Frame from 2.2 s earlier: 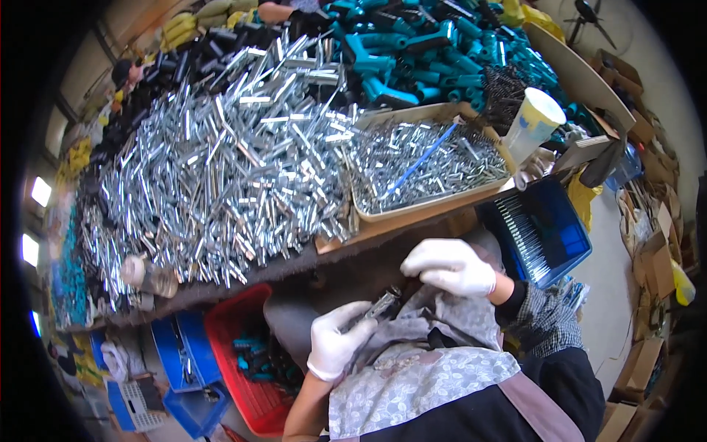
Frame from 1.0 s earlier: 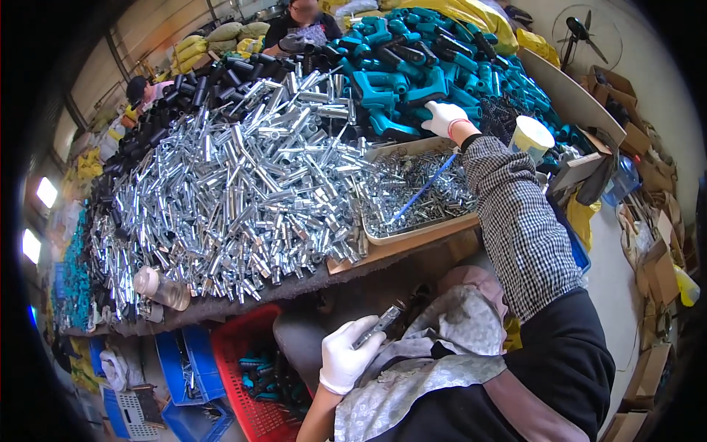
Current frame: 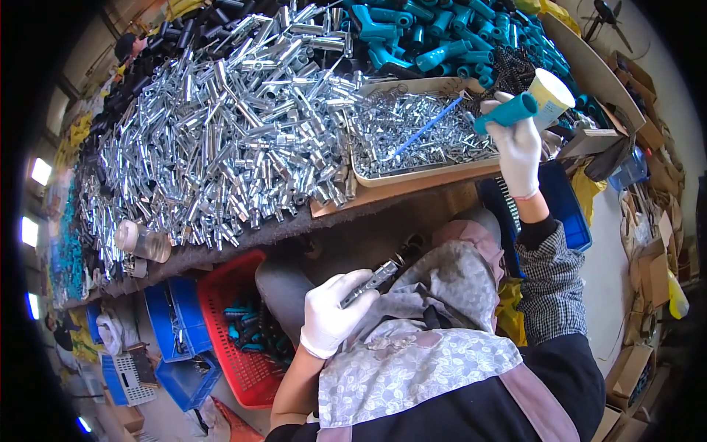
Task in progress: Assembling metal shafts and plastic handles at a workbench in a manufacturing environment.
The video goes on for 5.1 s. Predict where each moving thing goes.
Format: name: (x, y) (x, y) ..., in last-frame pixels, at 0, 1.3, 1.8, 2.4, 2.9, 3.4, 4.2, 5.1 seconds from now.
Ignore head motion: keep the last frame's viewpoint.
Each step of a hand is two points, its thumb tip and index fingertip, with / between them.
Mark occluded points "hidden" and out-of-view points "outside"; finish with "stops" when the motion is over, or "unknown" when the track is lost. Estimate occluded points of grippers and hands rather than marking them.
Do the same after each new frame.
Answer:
teal slotted plastic sleeve: (506, 114) (391, 308) (400, 285) (384, 285) (384, 293) (384, 294) (380, 282) (379, 279)
blue stick with white tip: (429, 125) (429, 125) (429, 125) (429, 125) (429, 125) (429, 125) (412, 139) (418, 122)
left hand: (374, 294)/(367, 275) (405, 316)/(398, 284) (399, 303)/(395, 273) (385, 301)/(379, 278) (392, 302)/(384, 284) (391, 305)/(384, 280) (376, 300)/(367, 274) unknown
right hand: (489, 121)/(495, 98) (387, 306)/(376, 284) (456, 145)/(456, 143) (425, 214)/(420, 209) (397, 285)/(394, 282) (396, 293)/(400, 287) (437, 116)/(441, 117) (437, 132)/(439, 129)

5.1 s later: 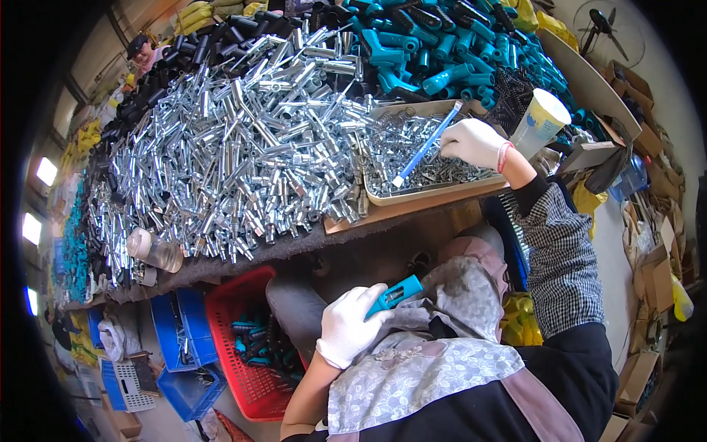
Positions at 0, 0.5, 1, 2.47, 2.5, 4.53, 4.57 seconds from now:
teal slotted plastic sleeve: (389, 293) (389, 291) (382, 298) (388, 303) (387, 302) (380, 271) (380, 270)
right hand: (444, 153)/(445, 150) (434, 173)/(428, 170) (393, 292)/(384, 281) (409, 304)/(395, 287) (411, 303)/(396, 287) (382, 276)/(390, 267) (382, 276)/(388, 265)

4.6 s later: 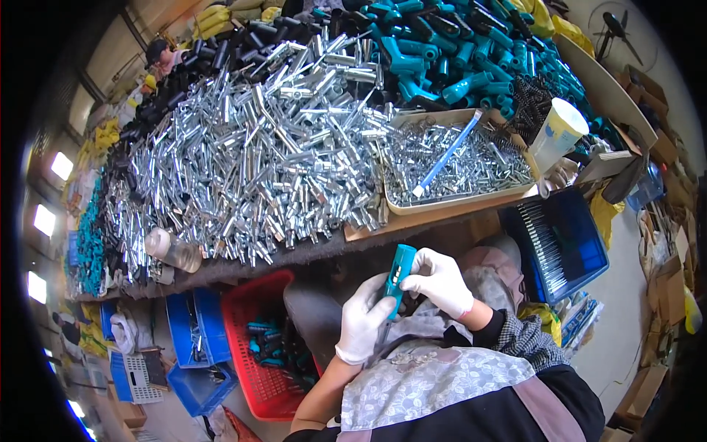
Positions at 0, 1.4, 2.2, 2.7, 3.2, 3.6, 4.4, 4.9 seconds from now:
teal slotted plastic sleeve: (398, 277) (408, 288) (401, 329) (424, 291) (422, 293) (420, 290) (378, 303) (389, 270)
black grip sleeve: hidden (430, 241) (407, 307) (417, 300) (415, 302) (413, 300) (394, 289) (381, 281)
left hand: (394, 300)/(391, 277) (396, 305)/(401, 284) (407, 314)/(407, 281) (425, 316)/(417, 289) (423, 318)/(415, 291) (420, 318)/(411, 288) (409, 302)/(389, 269) (399, 296)/(377, 264)
right hand: (400, 283)/(406, 272) (433, 217)/(448, 221) (409, 295)/(399, 274) (511, 146)/(510, 145) (509, 147)/(507, 148) (507, 132)/(506, 129) (404, 269)/(405, 262) (404, 84)/(397, 62)

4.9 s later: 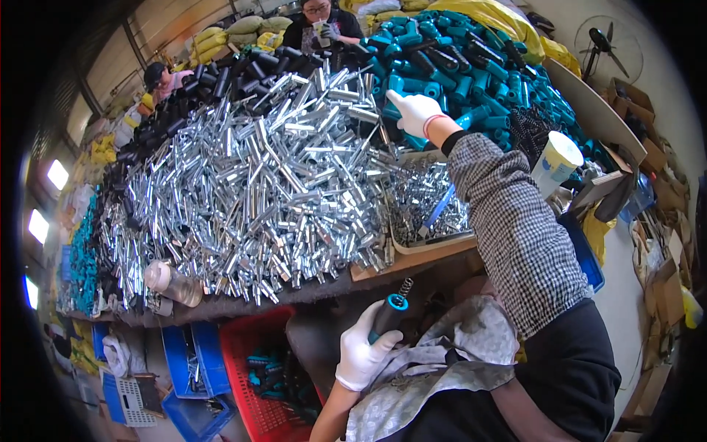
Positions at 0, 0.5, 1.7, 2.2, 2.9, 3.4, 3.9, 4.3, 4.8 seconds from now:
teal slotted plastic sleeve: (393, 308) (417, 311) hidden hidden hidden hidden hidden hidden hidden
black grip sleeve: (387, 319) (409, 324) (392, 375) (395, 359) (393, 374) (382, 348) (371, 357) (354, 355) (352, 349)
teal and black pistol-grip handle: hidden (424, 240) (444, 322) (446, 343) (448, 322) (439, 339) (418, 327) (382, 325) (379, 316)
dark coil spring: (405, 288) (430, 294) hidden hidden hidden hidden hidden hidden hidden
left hand: (405, 332)/(382, 303) (422, 339)/(400, 309) (390, 386)/(393, 357) (388, 379)/(386, 346) (393, 385)/(397, 365) (363, 355)/(373, 328) (375, 359)/(365, 348) stops
right hand: (399, 121)/(392, 99) (451, 267)/(418, 236) (437, 359)/(416, 362) (435, 359)/(416, 340) (439, 363)/(419, 363) (426, 351)/(404, 331) (449, 290)/(419, 287) (418, 343)/(399, 332) (416, 326)/(393, 321)

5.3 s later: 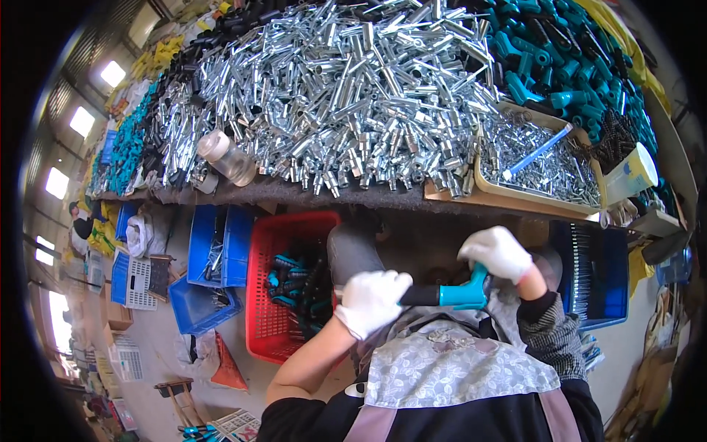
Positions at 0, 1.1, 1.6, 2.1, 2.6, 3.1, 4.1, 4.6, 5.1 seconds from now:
slotted steel shaft body: hidden (427, 262) (428, 277) (434, 285) (445, 283) (448, 287) (457, 289) (454, 276) (465, 274)
black grip sleeve: (415, 295) (454, 275) (456, 281) (458, 292) (464, 288) (464, 291) (474, 293) (474, 283) (483, 280)
teal and black pistol-grip handle: (470, 290) (491, 282) (523, 279) (515, 290) (523, 285) (526, 284) (531, 285) (533, 273) (537, 267)
steel nozzle fitting: hidden (357, 222) (399, 272) (407, 276) (424, 278) (428, 282) (434, 284) (423, 267) (432, 267)
left hand: (406, 300)/(404, 287) (358, 230)/(357, 215) (407, 272)/(407, 265) (414, 283)/(416, 263) (417, 286)/(423, 271) (416, 290)/(425, 275) (432, 299)/(439, 283) (449, 285)/(432, 252) (453, 281)/(446, 256)
right hand: (457, 264)/(458, 262) (431, 286)/(424, 255) (436, 292)/(434, 265) (439, 300)/(434, 282) (443, 298)/(440, 278) (443, 302)/(441, 280) (457, 307)/(453, 301) (454, 290)/(455, 268) (466, 292)/(462, 273)

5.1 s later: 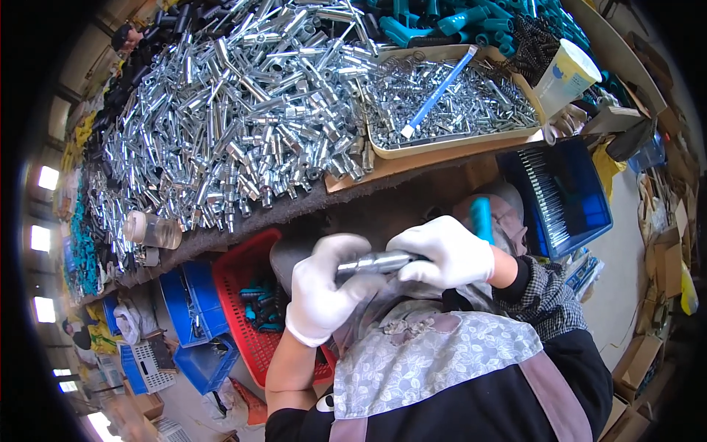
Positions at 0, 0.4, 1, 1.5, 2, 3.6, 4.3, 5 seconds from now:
slotted steel shaft body: (395, 261) (431, 192) hidden hidden hidden hidden hidden hidden
black grip sleeve: (422, 257) (430, 245) (388, 297) (403, 277) hidden hidden hidden hidden
teal and black pistol-grip handle: (482, 223) (428, 270) (396, 272) (410, 261) hidden hidden hidden hidden
steel nozzle fitting: (356, 266) (434, 168) hidden hidden hidden hidden hidden hidden
shiny steel tube: hidden hidden hidden hidden hidden hidden (336, 18) (385, 54)
left hand: (381, 275)/(364, 251) (401, 309)/(372, 228) (394, 294)/(383, 267) (401, 277)/(391, 257) (411, 260)/(404, 253) (328, 357)/(324, 355) (333, 88)/(333, 79) (328, 55)/(321, 50)
right hand: (403, 279)/(398, 256) (438, 239)/(418, 246) (395, 256)/(396, 255) (398, 254)/(400, 260) (393, 225)/(388, 219) (415, 244)/(409, 247) (349, 25)/(348, 26) (395, 66)/(401, 54)

